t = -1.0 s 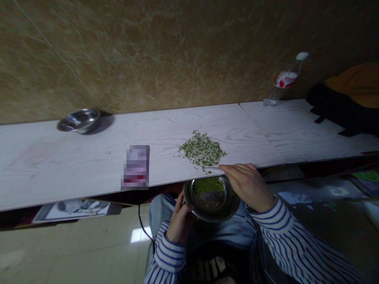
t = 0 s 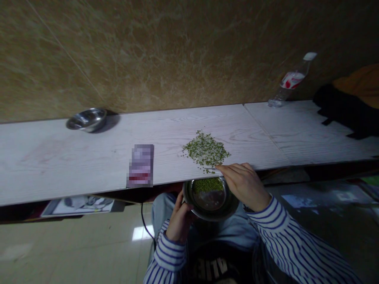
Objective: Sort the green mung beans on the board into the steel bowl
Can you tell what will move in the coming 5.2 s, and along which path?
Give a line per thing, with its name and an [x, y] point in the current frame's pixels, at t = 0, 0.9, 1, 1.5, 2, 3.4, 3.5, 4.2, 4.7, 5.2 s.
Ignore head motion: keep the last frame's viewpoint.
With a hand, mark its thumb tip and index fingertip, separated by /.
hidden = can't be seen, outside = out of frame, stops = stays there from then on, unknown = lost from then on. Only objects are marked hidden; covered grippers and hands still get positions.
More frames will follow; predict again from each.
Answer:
small metal spoon: [214, 166] [203, 164] [202, 166] [207, 173] [215, 169] [235, 169] [235, 168] [235, 167] [216, 164] [205, 156]
left hand: [193, 204]/[188, 187] [188, 204]/[183, 187] [187, 204]/[183, 187] [190, 203]/[186, 186] [190, 205]/[186, 188] [191, 206]/[184, 193] [192, 207]/[185, 192] [188, 208]/[183, 193] [186, 205]/[181, 192] [185, 203]/[180, 192]
right hand: [223, 173]/[215, 168] [213, 171]/[204, 166] [212, 172]/[203, 168] [217, 177]/[207, 173] [227, 175]/[217, 170] [246, 174]/[238, 168] [246, 174]/[239, 168] [245, 172]/[238, 166] [224, 169]/[216, 166] [215, 157]/[209, 155]

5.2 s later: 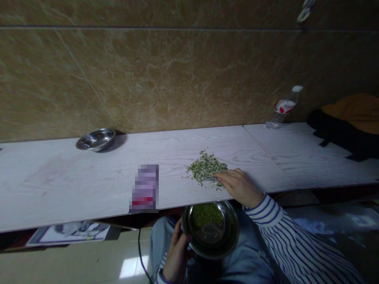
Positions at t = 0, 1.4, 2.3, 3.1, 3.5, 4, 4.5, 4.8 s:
steel bowl with mung beans: [210, 229] [210, 227] [211, 227] [211, 227] [208, 227] [206, 226] [205, 226] [203, 225]
small metal spoon: [210, 178] [205, 167] [199, 174] [213, 182] [202, 187] [206, 193] [207, 187] [203, 189]
right hand: [221, 179]/[214, 177] [213, 165]/[205, 166] [209, 170]/[202, 174] [220, 186]/[212, 181] [210, 192]/[202, 186] [215, 198]/[207, 191] [214, 192]/[207, 184] [213, 193]/[205, 187]

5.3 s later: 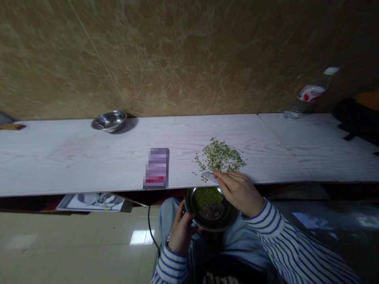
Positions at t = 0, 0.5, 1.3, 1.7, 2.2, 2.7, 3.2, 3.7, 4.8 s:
steel bowl with mung beans: [211, 207] [209, 206] [202, 205] [202, 205] [202, 207] [206, 207] [209, 207] stops
small metal spoon: [210, 175] [211, 168] [198, 170] [197, 179] [187, 173] [205, 171] [213, 176] [214, 176] [210, 179]
left hand: [194, 211]/[188, 198] [192, 211]/[187, 198] [186, 212]/[181, 197] [184, 212]/[180, 197] [185, 214]/[181, 198] [188, 213]/[184, 197] [190, 212]/[186, 196] [191, 212]/[186, 196] [194, 211]/[189, 195]
right hand: [219, 180]/[211, 173] [219, 171]/[212, 164] [207, 173]/[200, 170] [209, 181]/[200, 180] [196, 174]/[190, 175] [216, 174]/[209, 171] [223, 179]/[216, 175] [225, 180]/[217, 176] [219, 184]/[212, 178]

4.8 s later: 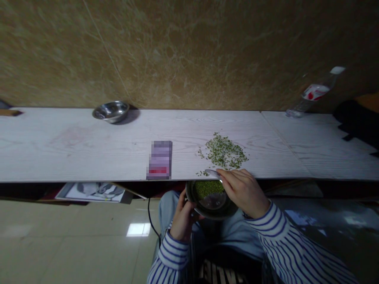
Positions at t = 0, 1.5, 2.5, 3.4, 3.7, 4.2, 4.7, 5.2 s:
steel bowl with mung beans: [212, 198] [211, 200] [217, 199] [219, 199] [219, 200] [218, 200] [218, 200] [222, 201]
small metal spoon: [214, 172] [208, 171] [224, 150] [222, 150] [226, 137] [225, 120] [217, 132] [219, 143]
right hand: [222, 177]/[216, 171] [218, 174]/[210, 169] [232, 152]/[225, 147] [231, 153]/[223, 151] [234, 138]/[228, 136] [230, 120]/[227, 119] [223, 130]/[219, 130] [227, 143]/[221, 142]

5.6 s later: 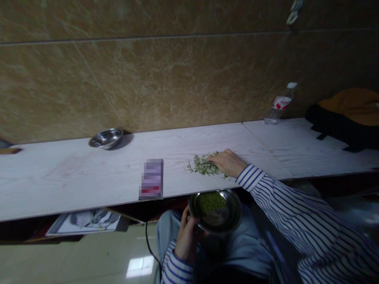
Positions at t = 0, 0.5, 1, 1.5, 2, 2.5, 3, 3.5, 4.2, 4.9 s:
steel bowl with mung beans: [215, 211] [215, 210] [215, 210] [216, 210] [219, 212] [228, 209] [226, 215] [227, 217] [224, 212] [230, 213]
small metal spoon: [207, 162] [205, 167] [207, 169] [210, 171] [233, 168] [239, 171] [240, 173] [240, 174] [236, 175] [241, 181]
left hand: [199, 217]/[193, 204] [200, 215]/[194, 204] [200, 217]/[195, 204] [201, 218]/[196, 206] [205, 223]/[197, 208] [214, 218]/[204, 202] [214, 229]/[201, 206] [214, 227]/[203, 204] [210, 219]/[201, 198] [217, 222]/[209, 197]
right hand: [213, 162]/[207, 162] [215, 167]/[208, 167] [217, 172]/[209, 171] [220, 174]/[213, 172] [242, 172]/[235, 168] [248, 174]/[240, 170] [250, 176]/[242, 172] [252, 179]/[242, 173] [247, 179]/[237, 174] [253, 187]/[242, 180]

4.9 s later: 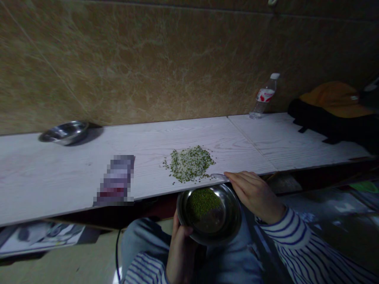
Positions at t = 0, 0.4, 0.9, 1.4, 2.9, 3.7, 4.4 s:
small metal spoon: [220, 176] [219, 175] [216, 173] [217, 178] [211, 172] [209, 175] [210, 178]
left hand: [192, 226]/[187, 197] [191, 225]/[183, 198] [189, 225]/[182, 199] [187, 223]/[179, 199] [188, 226]/[182, 198] [184, 221]/[176, 198] [184, 221]/[176, 197]
right hand: [234, 183]/[222, 175] [232, 180]/[222, 173] [228, 178]/[218, 172] [229, 182]/[219, 176] [222, 175]/[212, 170] [221, 180]/[210, 175] [224, 183]/[212, 178]

